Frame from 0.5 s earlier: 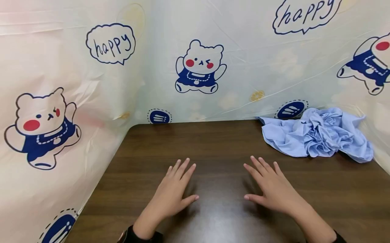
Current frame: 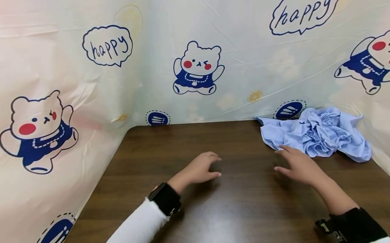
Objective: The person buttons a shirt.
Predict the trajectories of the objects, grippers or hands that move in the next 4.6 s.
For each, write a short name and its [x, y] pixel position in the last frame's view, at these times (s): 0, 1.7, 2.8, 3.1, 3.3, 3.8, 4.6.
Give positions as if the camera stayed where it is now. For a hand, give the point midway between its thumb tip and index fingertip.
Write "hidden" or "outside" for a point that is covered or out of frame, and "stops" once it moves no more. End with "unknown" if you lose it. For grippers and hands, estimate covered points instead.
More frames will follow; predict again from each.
light blue short-sleeved shirt: [317, 134] [308, 137] [295, 143] [287, 146] [280, 146] [260, 147] [219, 142]
left hand: [216, 167] [266, 151] [257, 163] [251, 168] [246, 170] [229, 171] [195, 169]
right hand: [270, 161] [286, 147] [269, 155] [262, 158] [256, 159] [239, 158] [204, 155]

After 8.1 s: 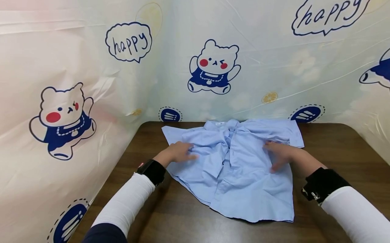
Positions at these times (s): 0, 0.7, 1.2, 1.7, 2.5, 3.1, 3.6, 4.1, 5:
light blue short-sleeved shirt: [234, 166] [233, 171] [232, 171] [233, 168] [231, 158] [231, 144] [233, 161] stops
left hand: [190, 152] [192, 162] [193, 154] [189, 152] [184, 138] [180, 140] [172, 187] [181, 177] [167, 152]
right hand: [259, 158] [255, 162] [257, 154] [258, 152] [270, 133] [278, 140] [271, 196] [265, 174] [280, 149]

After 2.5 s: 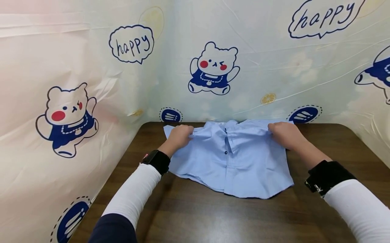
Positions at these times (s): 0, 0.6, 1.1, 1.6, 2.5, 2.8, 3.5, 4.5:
light blue short-sleeved shirt: [230, 157] [231, 143] [233, 160] [233, 163] [231, 161] [231, 161] [229, 162] [228, 164]
left hand: [185, 137] [181, 139] [173, 185] [181, 175] [168, 152] [168, 153] [190, 153] [196, 140]
right hand: [268, 132] [275, 138] [270, 193] [263, 171] [278, 148] [277, 146] [255, 156] [247, 142]

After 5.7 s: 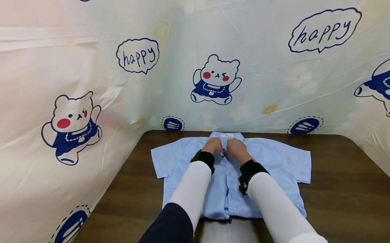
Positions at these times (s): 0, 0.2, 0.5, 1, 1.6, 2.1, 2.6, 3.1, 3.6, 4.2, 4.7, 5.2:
left hand: [213, 149] [215, 149] [216, 149] [216, 146] [217, 145] [217, 144] [218, 145] [215, 146] [217, 145] [214, 149] [202, 174] [202, 168]
right hand: [222, 152] [222, 151] [223, 149] [222, 145] [220, 143] [220, 144] [219, 147] [220, 148] [223, 146] [224, 148] [243, 169] [243, 164]

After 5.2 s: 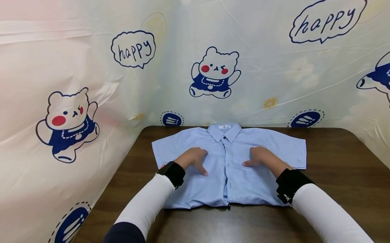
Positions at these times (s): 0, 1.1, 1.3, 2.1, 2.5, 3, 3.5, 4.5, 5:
left hand: [202, 164] [217, 148] [217, 148] [219, 147] [218, 145] [217, 144] [218, 143] [218, 146] [213, 152]
right hand: [243, 160] [225, 146] [226, 147] [224, 146] [222, 146] [221, 147] [222, 147] [222, 146] [228, 150]

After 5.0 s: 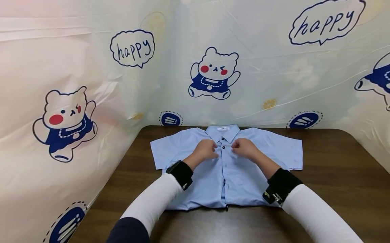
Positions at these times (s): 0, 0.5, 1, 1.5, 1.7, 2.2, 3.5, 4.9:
light blue short-sleeved shirt: [225, 167] [226, 167] [226, 162] stops
left hand: [211, 153] [199, 175] [200, 168] [199, 164] [202, 161] [210, 151] [217, 155] [219, 152]
right hand: [227, 151] [241, 172] [240, 166] [240, 163] [236, 159] [218, 159] [224, 154] [221, 155]

